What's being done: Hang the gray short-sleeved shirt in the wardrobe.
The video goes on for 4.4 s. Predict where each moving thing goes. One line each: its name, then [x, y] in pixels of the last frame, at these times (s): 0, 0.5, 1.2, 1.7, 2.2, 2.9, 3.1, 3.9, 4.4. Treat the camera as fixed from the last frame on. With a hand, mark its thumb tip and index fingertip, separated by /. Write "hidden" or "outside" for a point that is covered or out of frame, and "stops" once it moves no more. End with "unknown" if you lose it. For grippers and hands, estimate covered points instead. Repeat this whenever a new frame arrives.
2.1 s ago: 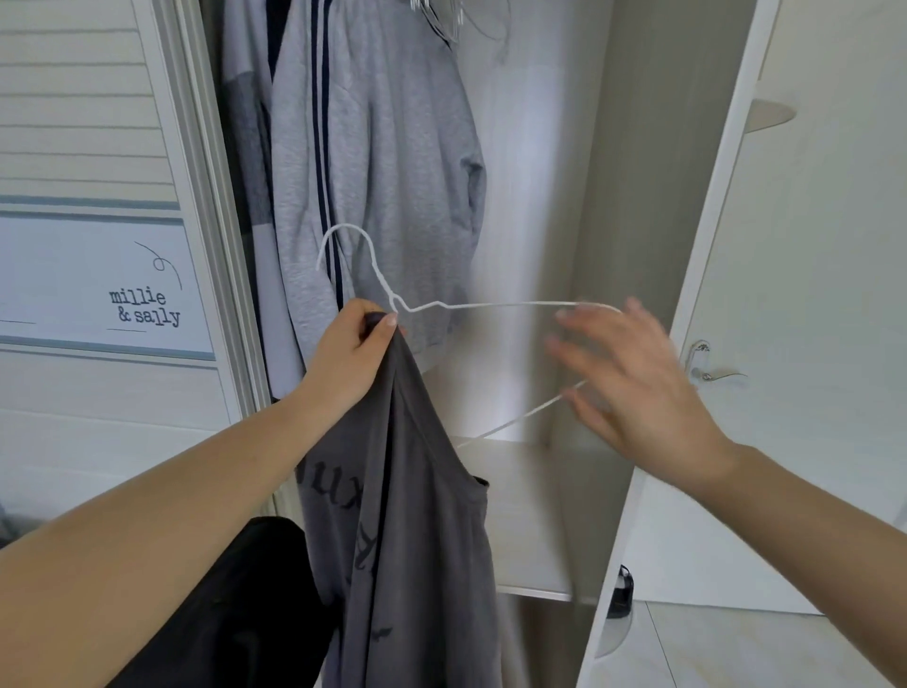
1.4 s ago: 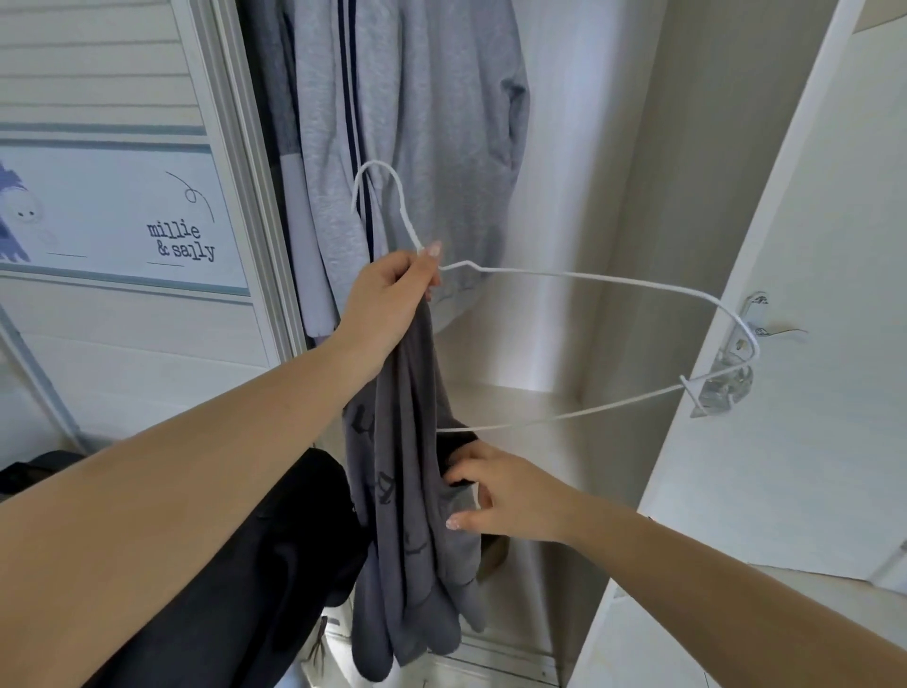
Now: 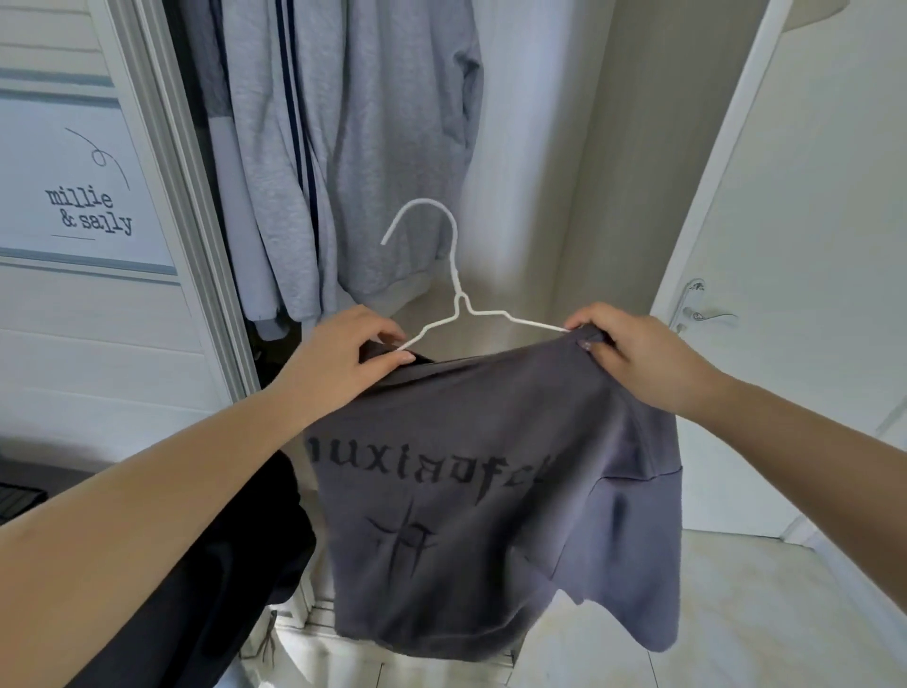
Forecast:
gray short-sleeved shirt: [475, 489] [509, 489] [493, 498] [467, 464] [475, 428] [389, 264] [352, 204] outside outside
white wire hanger: [463, 309] [524, 287] [490, 280] [453, 248] [466, 173] outside outside outside outside
left hand: [409, 352]/[408, 342] [405, 363]/[401, 381] [409, 329]/[419, 311] [380, 287]/[398, 283] [355, 199]/[364, 198] outside outside outside outside
right hand: [586, 341]/[563, 330] [657, 335]/[623, 314] [623, 328]/[590, 309] [615, 315]/[598, 297] [584, 255]/[557, 263] [325, 37]/outside outside outside outside

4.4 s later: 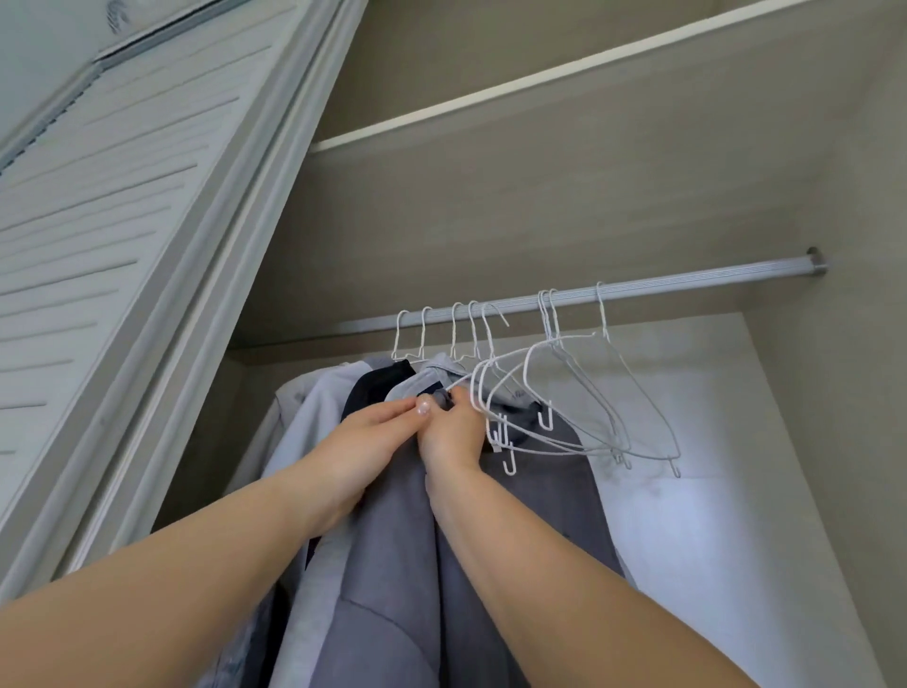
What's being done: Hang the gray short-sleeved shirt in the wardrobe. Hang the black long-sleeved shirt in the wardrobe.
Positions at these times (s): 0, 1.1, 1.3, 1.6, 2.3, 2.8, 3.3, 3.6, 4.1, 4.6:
gray short-sleeved shirt: [425, 575] [453, 556] [434, 583] outside outside outside hidden hidden hidden hidden
white wire hanger: [490, 362] [500, 356] [492, 343] [492, 343] hidden hidden hidden hidden hidden hidden
left hand: [428, 411]/[445, 409] [401, 424]/[439, 392] [369, 442]/[392, 400] [258, 521]/[267, 470] unknown
right hand: [423, 404]/[432, 405] [422, 381]/[459, 364] [400, 401]/[437, 366] [323, 489]/[368, 433] unknown

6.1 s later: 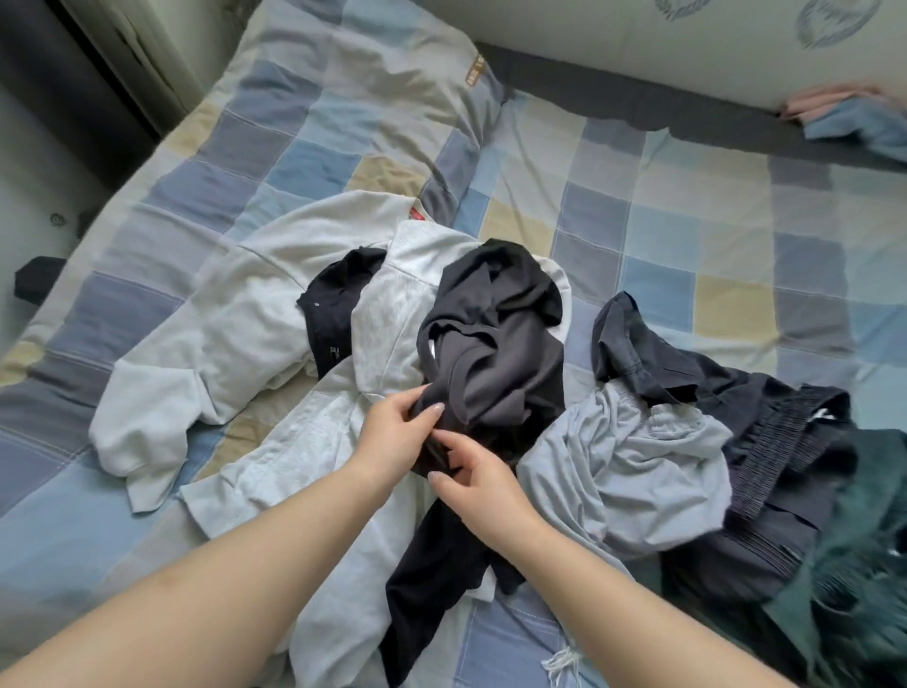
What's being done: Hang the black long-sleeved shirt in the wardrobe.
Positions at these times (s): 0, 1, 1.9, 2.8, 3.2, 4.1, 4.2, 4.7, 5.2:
right hand: [430, 474]/[421, 429] outside unknown

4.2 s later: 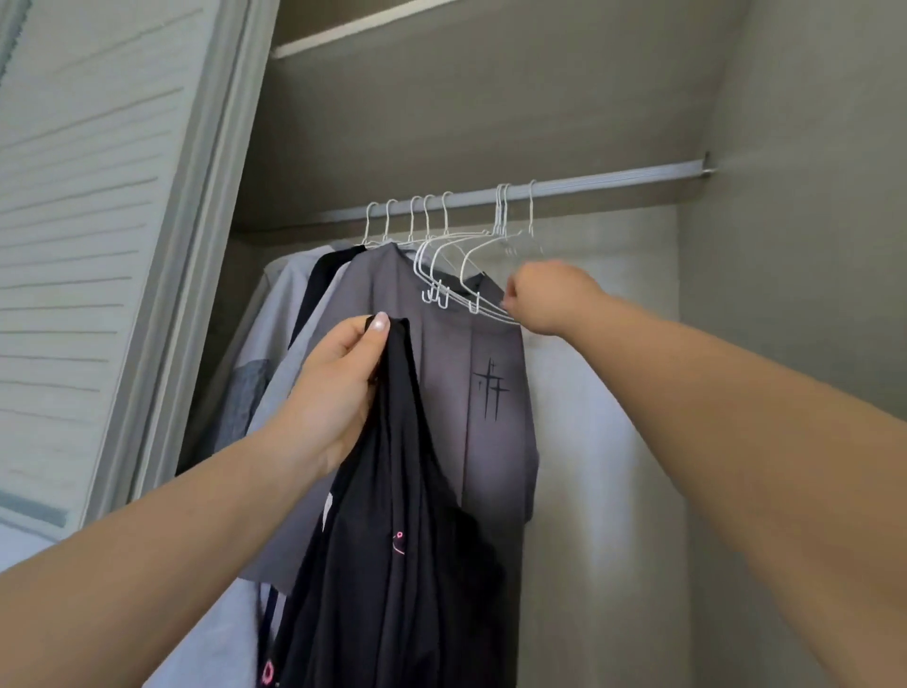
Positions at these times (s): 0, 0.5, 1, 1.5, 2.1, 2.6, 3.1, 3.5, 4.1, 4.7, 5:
black long-sleeved shirt: [390, 539] [414, 444] [407, 456] [323, 652] outside outside outside outside outside outside outside
white wire hanger: [517, 255] [523, 262] [553, 228] [497, 329] outside outside outside outside outside outside outside
left hand: [386, 316]/[400, 339] [411, 296]/[429, 309] [409, 324]/[428, 330] [352, 420]/[366, 437] [303, 664]/[268, 685] outside outside outside outside outside outside
right hand: [510, 297]/[516, 297] [453, 262]/[462, 249] [487, 263]/[494, 250] [503, 387]/[490, 353] outside/[711, 666] outside outside outside outside outside outside

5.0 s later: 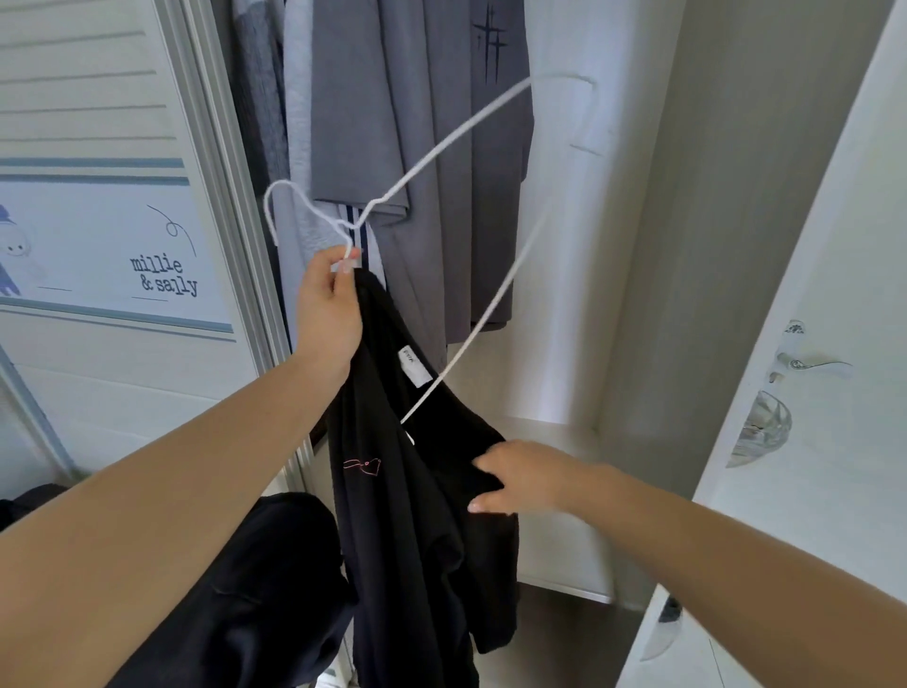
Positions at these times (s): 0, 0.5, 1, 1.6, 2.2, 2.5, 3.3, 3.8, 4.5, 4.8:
black long-sleeved shirt: [418, 496] [416, 516] [424, 503] [467, 512] [482, 477] [504, 437] [422, 238] [405, 107] outside [426, 14]
white wire hanger: [411, 248] [303, 257] [356, 301] [439, 308] [502, 248] [475, 182] outside outside outside outside
left hand: [343, 263]/[362, 252] [310, 321]/[313, 308] [292, 316]/[305, 310] [419, 316]/[430, 308] [404, 266]/[406, 277] [413, 221]/[420, 235] [345, 49]/[393, 50] outside outside outside
right hand: [470, 503]/[477, 482] [489, 519]/[499, 497] [527, 426]/[531, 417] [531, 359]/[534, 349] [578, 318]/[577, 326] [548, 245]/[528, 240] [335, 39]/outside outside outside outside

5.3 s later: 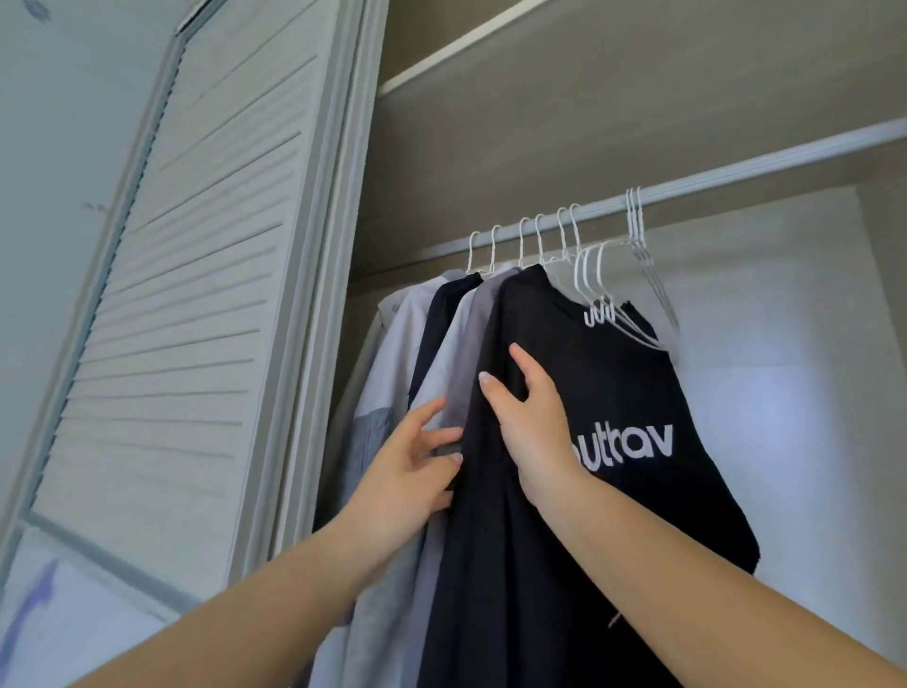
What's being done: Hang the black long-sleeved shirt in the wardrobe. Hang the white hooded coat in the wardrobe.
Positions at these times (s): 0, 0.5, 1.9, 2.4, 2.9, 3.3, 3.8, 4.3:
left hand: [458, 454]/[450, 394] outside unknown
right hand: [482, 374]/[509, 337] outside/[296, 682] unknown

